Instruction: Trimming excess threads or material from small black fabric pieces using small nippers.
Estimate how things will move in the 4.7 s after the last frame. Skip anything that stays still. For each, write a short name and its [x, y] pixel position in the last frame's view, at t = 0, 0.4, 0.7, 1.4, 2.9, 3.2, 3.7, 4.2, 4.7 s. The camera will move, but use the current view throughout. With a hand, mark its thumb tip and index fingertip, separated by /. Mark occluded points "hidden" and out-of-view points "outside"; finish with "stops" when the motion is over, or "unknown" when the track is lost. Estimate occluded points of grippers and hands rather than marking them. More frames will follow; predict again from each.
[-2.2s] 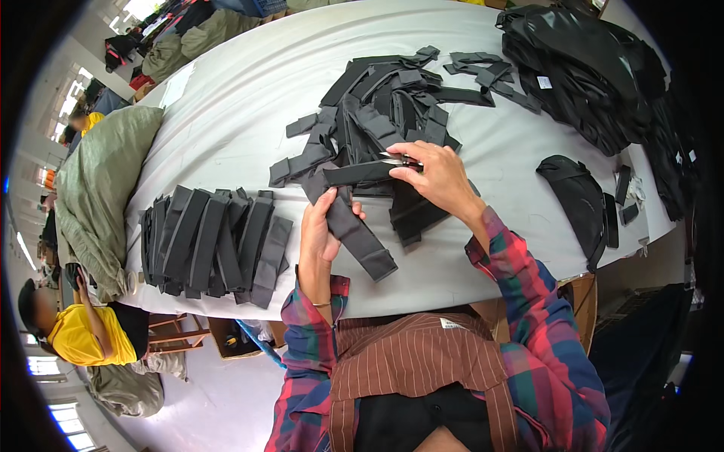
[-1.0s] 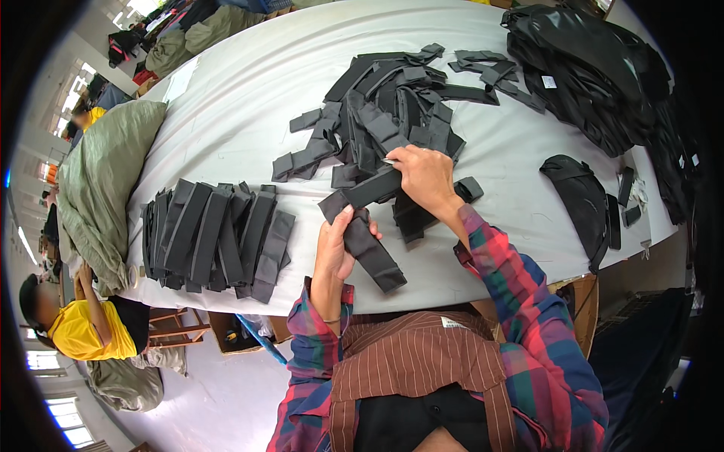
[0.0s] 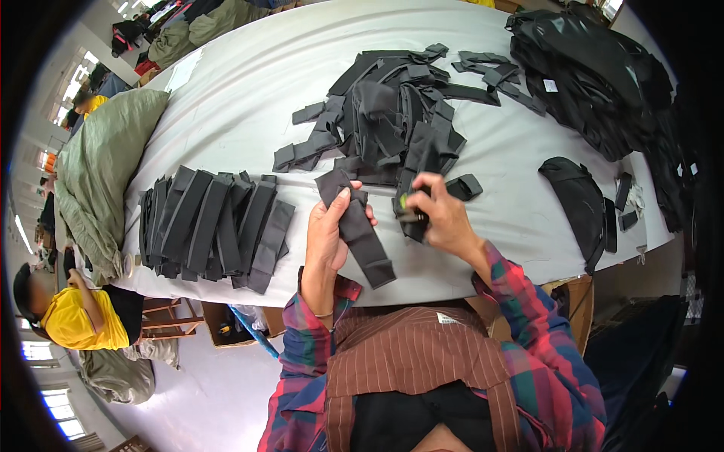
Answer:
black fabric strap piece: [356, 228] [350, 238] [352, 243] [382, 235] [379, 245] [376, 239] [377, 242] [373, 244] [365, 239]
small thread nippers with yellow-green cord: [412, 209] [418, 218] [403, 208] [429, 237] [405, 209] [402, 247] [390, 260] [407, 235] [398, 258]
left hand: [344, 189]/[358, 186] [338, 199]/[351, 199] [341, 204]/[354, 206] [393, 245]/[390, 191] [385, 295]/[383, 253] [378, 271]/[378, 254] [393, 277]/[382, 260] [389, 275]/[376, 260] [382, 271]/[370, 258]
right hand: [423, 216]/[413, 207] [426, 230]/[404, 207] [402, 213]/[397, 200] [411, 244]/[409, 238] [402, 220]/[402, 199] [401, 249]/[398, 240] [390, 262]/[390, 253] [402, 240]/[403, 235] [400, 262]/[397, 252]

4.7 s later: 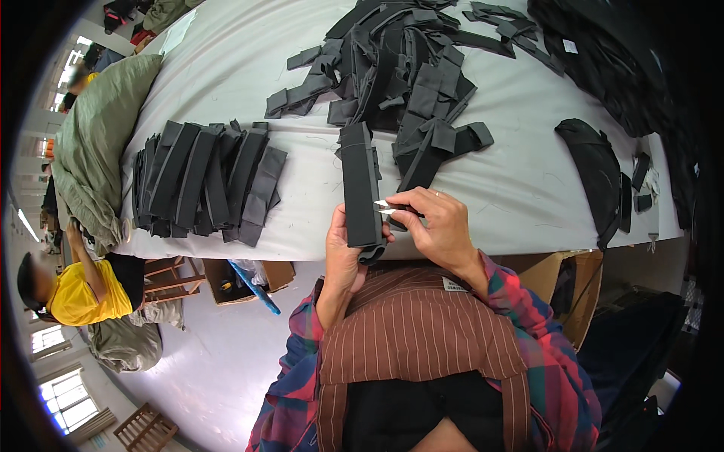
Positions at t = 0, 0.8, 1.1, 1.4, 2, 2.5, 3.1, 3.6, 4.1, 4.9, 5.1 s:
black fabric strap piece: [360, 188] [357, 184] [356, 185] [360, 187] [387, 210] [351, 199] [357, 199] [324, 147] [365, 179] [361, 182] [346, 179]
small thread nippers with yellow-green cord: [396, 209] [380, 240] [387, 231] [392, 227] [426, 143] [391, 201] [387, 202] [390, 209] [391, 246] [405, 198] [406, 202]
left hand: [377, 222]/[366, 208] [380, 227]/[360, 207] [378, 227]/[359, 205] [371, 228]/[363, 198] [364, 234]/[358, 215] [348, 210]/[347, 197] [357, 209]/[355, 198] [333, 212]/[331, 210] [371, 231]/[370, 201] [377, 215]/[374, 197] [367, 209]/[363, 196]
right hand: [398, 214]/[395, 202] [386, 244]/[380, 231] [386, 241]/[381, 226] [391, 228]/[378, 209] [405, 152]/[407, 172] [394, 207]/[391, 194] [389, 204]/[388, 195] [384, 222]/[378, 200] [394, 242]/[382, 232] [389, 209]/[389, 197] [396, 212]/[397, 192]

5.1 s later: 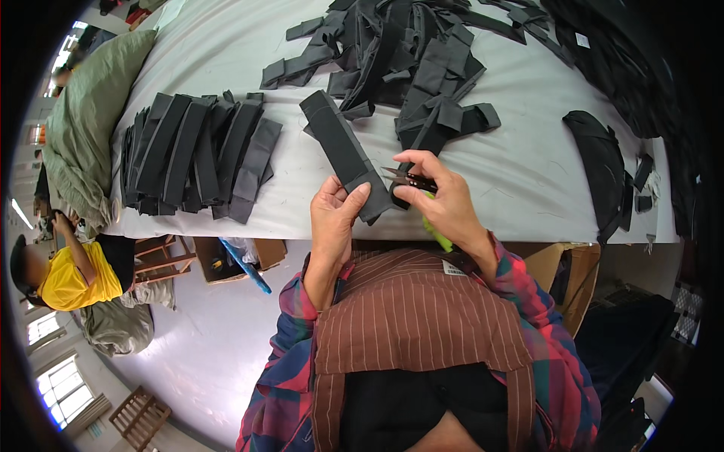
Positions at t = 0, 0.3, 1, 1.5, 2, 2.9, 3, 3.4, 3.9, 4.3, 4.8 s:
black fabric strap piece: [345, 154] [346, 153] [380, 208] [368, 222] [369, 223] [362, 215] [362, 215] [362, 215] [362, 219] stops
small thread nippers with yellow-green cord: [408, 180] [395, 208] [426, 167] [415, 164] [418, 157] [388, 192] [387, 192] [385, 190] [365, 198] [365, 200] [370, 197]
left hand: [367, 186]/[362, 172] [367, 185]/[362, 173] [369, 187]/[364, 154] [360, 175]/[375, 171] [363, 181]/[372, 164] [324, 161]/[349, 167] [324, 161]/[349, 167] [323, 160]/[349, 165] [333, 162]/[336, 172] [332, 161]/[333, 176] [337, 164]/[337, 181]
right hand: [398, 190]/[400, 169] [391, 218]/[393, 204] [403, 171]/[404, 167] [417, 171]/[411, 152] [410, 168]/[405, 150] [387, 202]/[384, 187] [387, 200]/[384, 185] [385, 195]/[385, 187] [367, 206]/[362, 192] [365, 205]/[363, 194] [368, 207]/[367, 198]

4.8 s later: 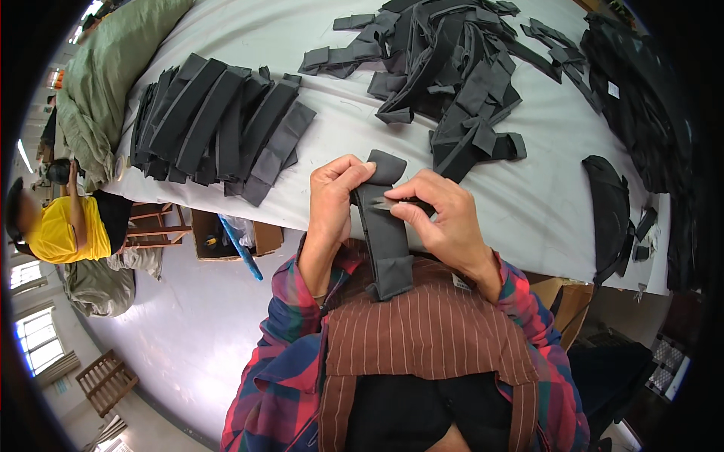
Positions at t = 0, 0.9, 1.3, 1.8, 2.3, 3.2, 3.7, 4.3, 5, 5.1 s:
black fabric strap piece: [384, 226] [380, 227] [379, 222] [380, 227] [386, 228] [381, 232] [390, 236] [404, 217] [377, 204] [383, 199]
small thread nippers with yellow-green cord: [399, 205] [403, 201] [387, 198] [406, 209] [390, 210] [402, 198] [393, 216] [445, 166] [439, 178] [457, 176]
left hand: [368, 165]/[366, 181] [361, 159]/[360, 177] [361, 151]/[362, 168] [362, 158]/[359, 178] [371, 165]/[365, 186] [362, 171]/[357, 192] [377, 176]/[365, 197] [398, 213]/[412, 187] [392, 231]/[395, 190] [390, 227]/[392, 189]
right hand: [395, 213]/[396, 205] [400, 207]/[401, 196] [381, 206]/[387, 193] [398, 216]/[393, 196] [391, 217]/[389, 202] [402, 208]/[401, 189] [394, 218]/[394, 209] [425, 166]/[431, 161] [406, 200]/[402, 185] [420, 189]/[416, 185]

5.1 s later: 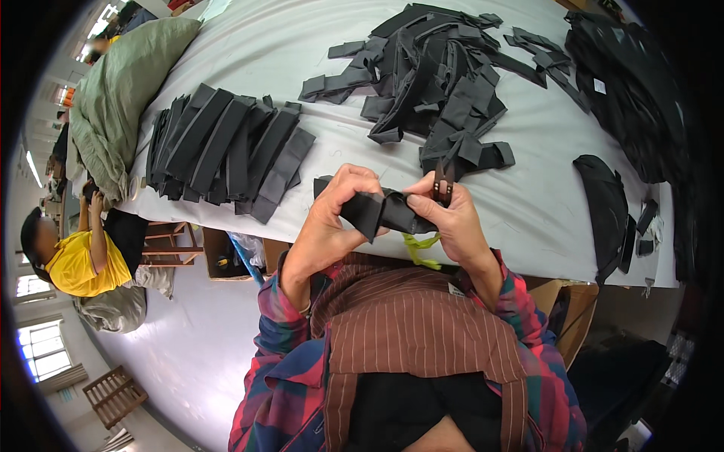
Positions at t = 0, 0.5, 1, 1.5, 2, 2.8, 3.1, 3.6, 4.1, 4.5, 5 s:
black fabric strap piece: [376, 210] [372, 212] [382, 186] [366, 193] [367, 195] [360, 179] [361, 180] [361, 185] [366, 188] [367, 180] [388, 208]
small thread nippers with yellow-green cord: [442, 185] [421, 194] [423, 206] [420, 218] [420, 208] [422, 192] [421, 194] [410, 193] [403, 196] [410, 192] [410, 177]
left hand: [384, 236]/[382, 200] [386, 221]/[388, 206] [386, 208]/[365, 171] [364, 178]/[364, 173] [349, 179]/[343, 168] [374, 197]/[329, 149] [380, 200]/[335, 151] [385, 206]/[337, 154] [392, 212]/[347, 157] [382, 191]/[343, 145] [380, 193]/[365, 160]
right hand: [409, 200]/[405, 196] [397, 209]/[403, 209] [403, 212]/[408, 208] [420, 215]/[412, 206] [419, 210]/[419, 204] [426, 198]/[425, 185] [421, 197]/[424, 192] [413, 199]/[411, 185] [408, 199]/[406, 194] [417, 194]/[409, 191] [421, 183]/[414, 168]

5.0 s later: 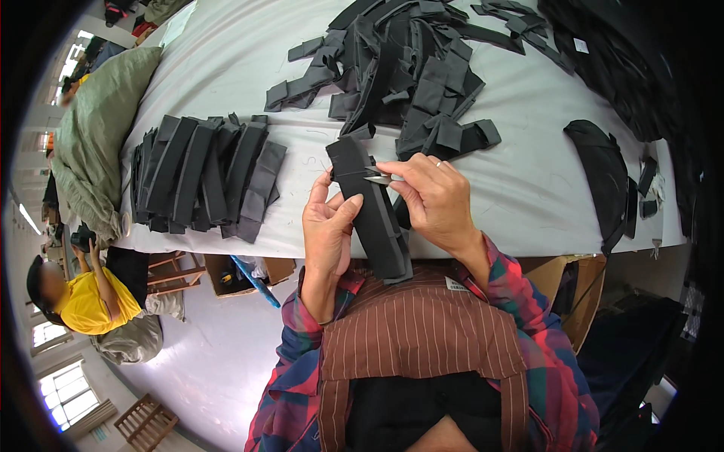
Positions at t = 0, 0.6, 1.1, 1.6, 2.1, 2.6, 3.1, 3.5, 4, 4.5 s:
black fabric strap piece: [369, 211] [372, 225] [370, 233] [381, 244] [379, 259] [369, 253] [369, 247] [358, 253] [354, 280] [339, 305]
small thread nippers with yellow-green cord: [385, 177] [386, 186] [396, 165] [400, 178] [416, 177] [405, 214] [409, 220] [404, 217] [418, 209] [384, 268]
left hand: [357, 198]/[338, 165] [367, 203]/[334, 164] [370, 208]/[347, 178] [384, 227]/[379, 202] [394, 245]/[391, 219] [384, 246]/[385, 221] [376, 245]/[380, 222] [368, 249]/[371, 217] [363, 271]/[369, 241] [347, 281]/[353, 266]
right hand: [398, 181]/[387, 167] [398, 188]/[391, 181] [390, 182]/[388, 164] [395, 201]/[391, 171] [406, 187]/[405, 174] [413, 218]/[401, 205] [419, 218]/[398, 217] [407, 213]/[387, 206] [420, 206]/[407, 194] [383, 270]/[375, 265]

